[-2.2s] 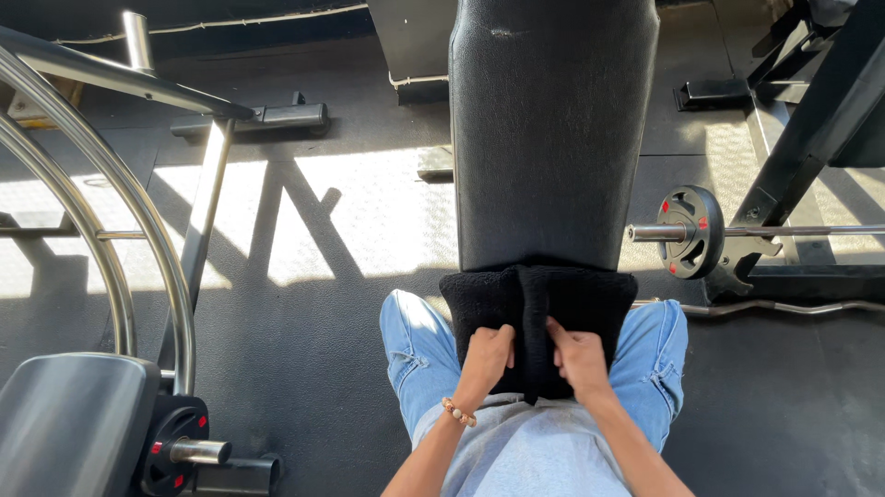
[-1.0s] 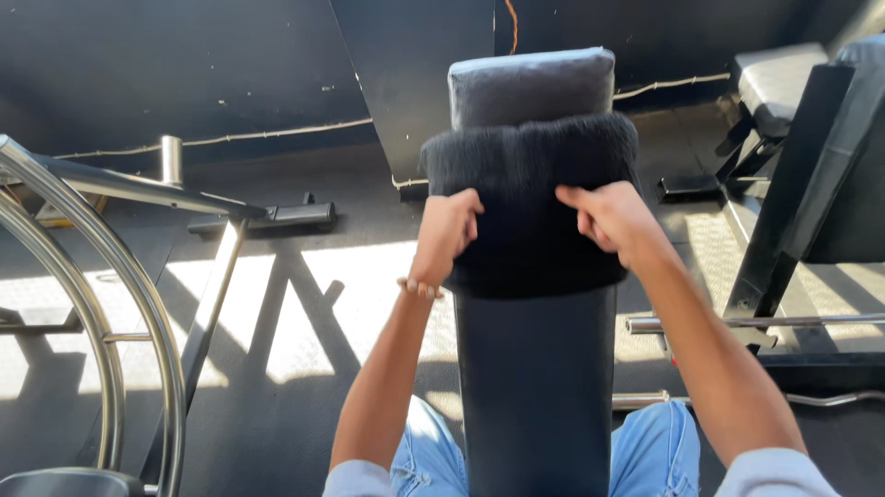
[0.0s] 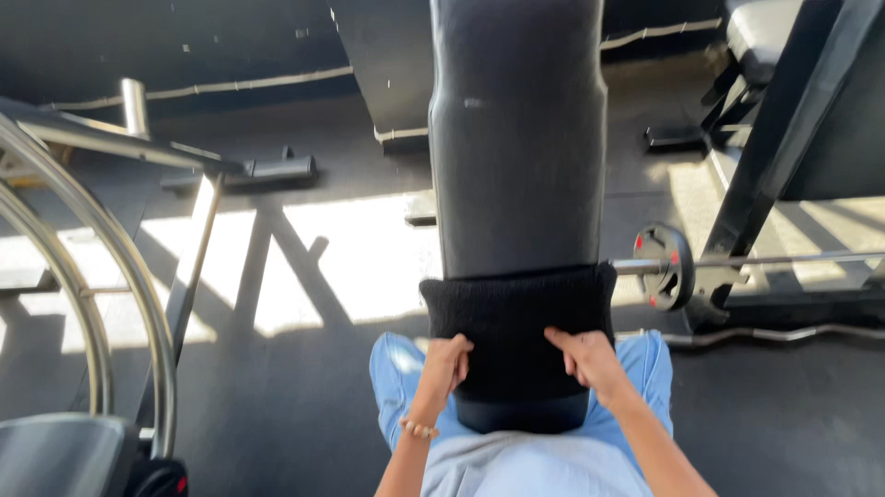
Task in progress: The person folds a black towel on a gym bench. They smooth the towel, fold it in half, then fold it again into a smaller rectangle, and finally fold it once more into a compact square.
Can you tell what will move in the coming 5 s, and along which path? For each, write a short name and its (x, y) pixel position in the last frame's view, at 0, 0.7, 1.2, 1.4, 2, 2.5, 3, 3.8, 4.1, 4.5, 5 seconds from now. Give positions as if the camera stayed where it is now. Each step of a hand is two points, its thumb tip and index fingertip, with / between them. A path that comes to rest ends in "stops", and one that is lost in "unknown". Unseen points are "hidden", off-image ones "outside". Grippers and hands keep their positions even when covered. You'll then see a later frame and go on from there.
black towel: (519, 334) (522, 337) (523, 344) (524, 345) (520, 340) (528, 337) (528, 338) (516, 74) (517, 59) (523, 260) (522, 374)
left hand: (472, 350)/(471, 382) (506, 339)/(516, 377) (505, 355)/(505, 392) (506, 355)/(505, 392) (483, 354)/(477, 388) (517, 348)/(521, 385) (515, 351)/(515, 387) (500, 60)/(508, 105) (504, 54)/(507, 99) (496, 280)/(489, 302) (488, 382)/(489, 417)
right hand: (551, 336)/(571, 378) (528, 342)/(532, 383) (529, 344)/(543, 389) (529, 343)/(542, 388) (556, 343)/(580, 385) (539, 340)/(551, 382) (538, 338)/(554, 380) (524, 54)/(531, 102) (526, 39)/(531, 90) (542, 263)/(556, 310) (546, 371)/(568, 414)

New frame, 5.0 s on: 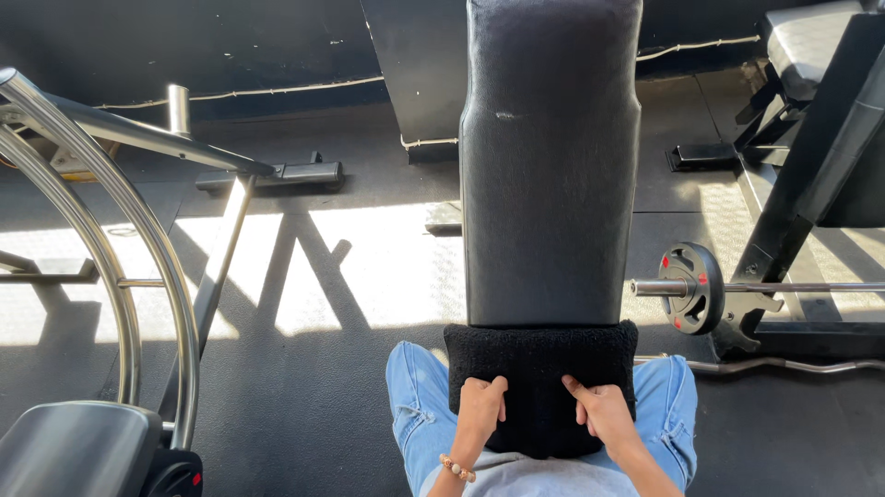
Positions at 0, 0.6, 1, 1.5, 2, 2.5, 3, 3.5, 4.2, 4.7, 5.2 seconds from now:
black towel: (539, 387) (544, 126) (545, 45) (550, 199) (547, 324) (551, 325) (550, 313) (546, 332) (545, 367) (545, 367) (550, 308)
left hand: (505, 393)/(504, 428) (525, 120)/(531, 160) (532, 35)/(529, 80) (524, 217)/(524, 233) (547, 317)/(528, 370) (548, 294)/(534, 360) (552, 284)/(537, 355) (536, 318)/(529, 380) (532, 380)/(540, 414) (531, 380)/(540, 412) (539, 332)/(538, 304)
right hand: (564, 385)/(585, 431) (555, 122)/(560, 164) (558, 26)/(561, 70) (566, 197)/(572, 236) (577, 296)/(567, 358) (586, 278)/(573, 348) (574, 266)/(576, 337) (569, 315)/(572, 376) (563, 362)/(555, 411) (564, 374)/(553, 411) (561, 301)/(558, 342)

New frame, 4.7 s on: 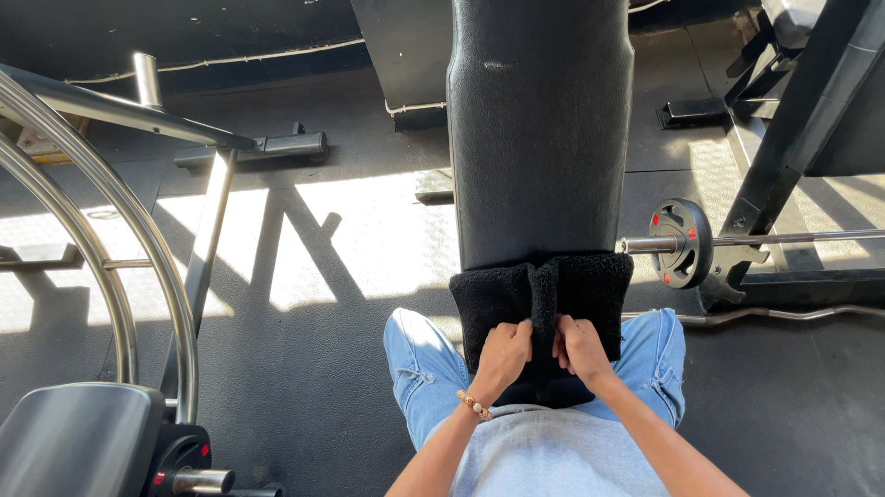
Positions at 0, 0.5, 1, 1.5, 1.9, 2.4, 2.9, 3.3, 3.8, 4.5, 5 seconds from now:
black towel: (542, 323) (545, 264) (532, 29) (544, 108) (541, 332) (540, 236) outside (538, 102) (540, 337) (530, 33) (534, 61)
left hand: (528, 336)/(538, 365) (535, 289)/(533, 262) outside/(526, 60) (537, 124)/(522, 143) (531, 336)/(529, 354) (523, 242)/(525, 258) outside (524, 89)/(519, 136) (519, 347)/(516, 371) (520, 2)/(519, 63) (520, 50)/(514, 102)
right hand: (560, 329)/(551, 364) (557, 257)/(554, 297) outside/(545, 50) (553, 87)/(549, 147) (559, 349)/(550, 343) (551, 230)/(550, 265) outside (549, 79)/(551, 141) (551, 342)/(542, 384) (544, 5)/(542, 67) (544, 47)/(555, 106)

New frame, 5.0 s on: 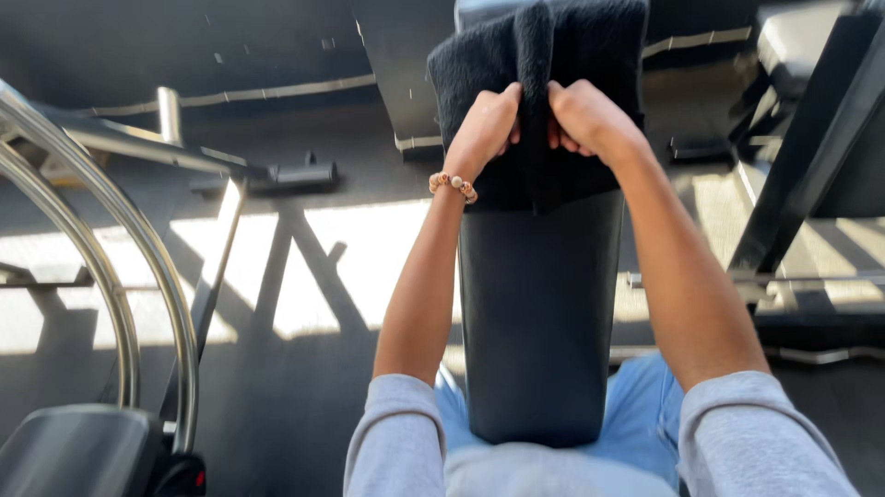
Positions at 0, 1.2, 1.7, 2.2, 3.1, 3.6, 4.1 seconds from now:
black towel: (535, 105) (533, 178) (518, 21) (537, 217) (535, 198) (525, 17) (540, 129)
left hand: (521, 95)/(515, 145) (527, 231)/(514, 213) outside/(505, 52) (533, 250)/(520, 233) (510, 202)/(514, 210) outside/(512, 41) (529, 128)/(524, 172)
right hand: (545, 91)/(556, 148) (537, 165)/(543, 211) outside/(520, 45) (544, 211)/(544, 251) (536, 191)/(542, 225) outside/(532, 36) (553, 117)/(549, 167)

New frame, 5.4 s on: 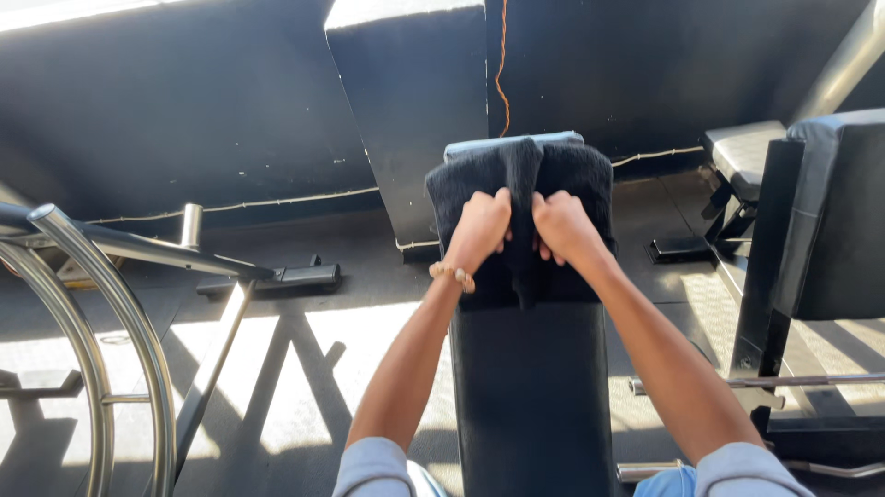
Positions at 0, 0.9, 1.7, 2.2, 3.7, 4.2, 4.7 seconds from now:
black towel: (521, 224) (511, 174) (519, 292) (525, 397) outside (522, 353) (501, 215)
left hand: (509, 203)/(508, 237) (493, 160)/(500, 196) (489, 292)/(497, 328) (494, 396)/(498, 433) outside (511, 371)/(506, 374) (490, 200)/(492, 238)
right hand: (527, 209)/(537, 247) (524, 154)/(522, 191) (542, 285)/(540, 322) (546, 394)/(546, 435) outside (531, 359)/(537, 353) (513, 202)/(515, 241)

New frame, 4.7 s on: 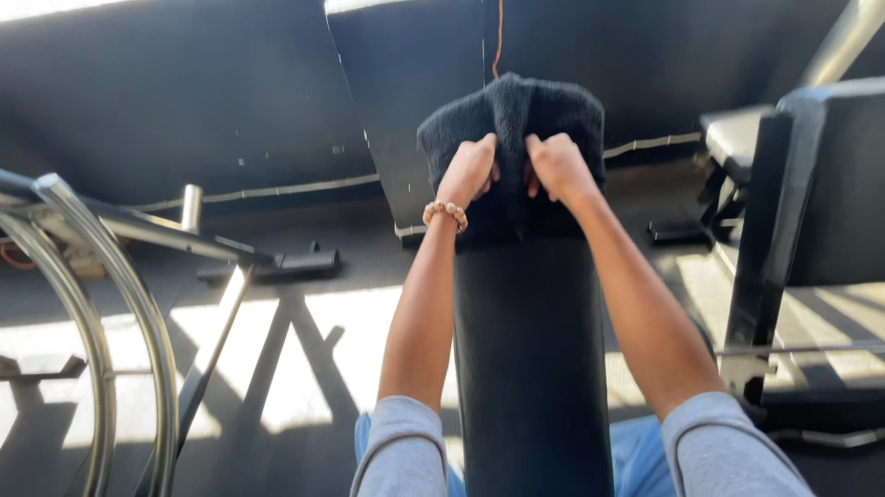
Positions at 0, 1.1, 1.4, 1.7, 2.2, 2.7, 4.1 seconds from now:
black towel: (513, 160) (523, 264) (510, 161) (516, 223) (540, 470) (525, 263) (535, 464)
left hand: (502, 144)/(504, 185) (505, 312)/(508, 276) (492, 148)/(503, 174) (502, 219)/(504, 257) (519, 496)/outside (518, 298)/(509, 264) (515, 482)/outside
right hand: (525, 146)/(526, 187) (530, 254)/(538, 300) (518, 135)/(519, 175) (528, 214)/(527, 248) (559, 477)/outside (532, 247)/(542, 285) (542, 473)/outside

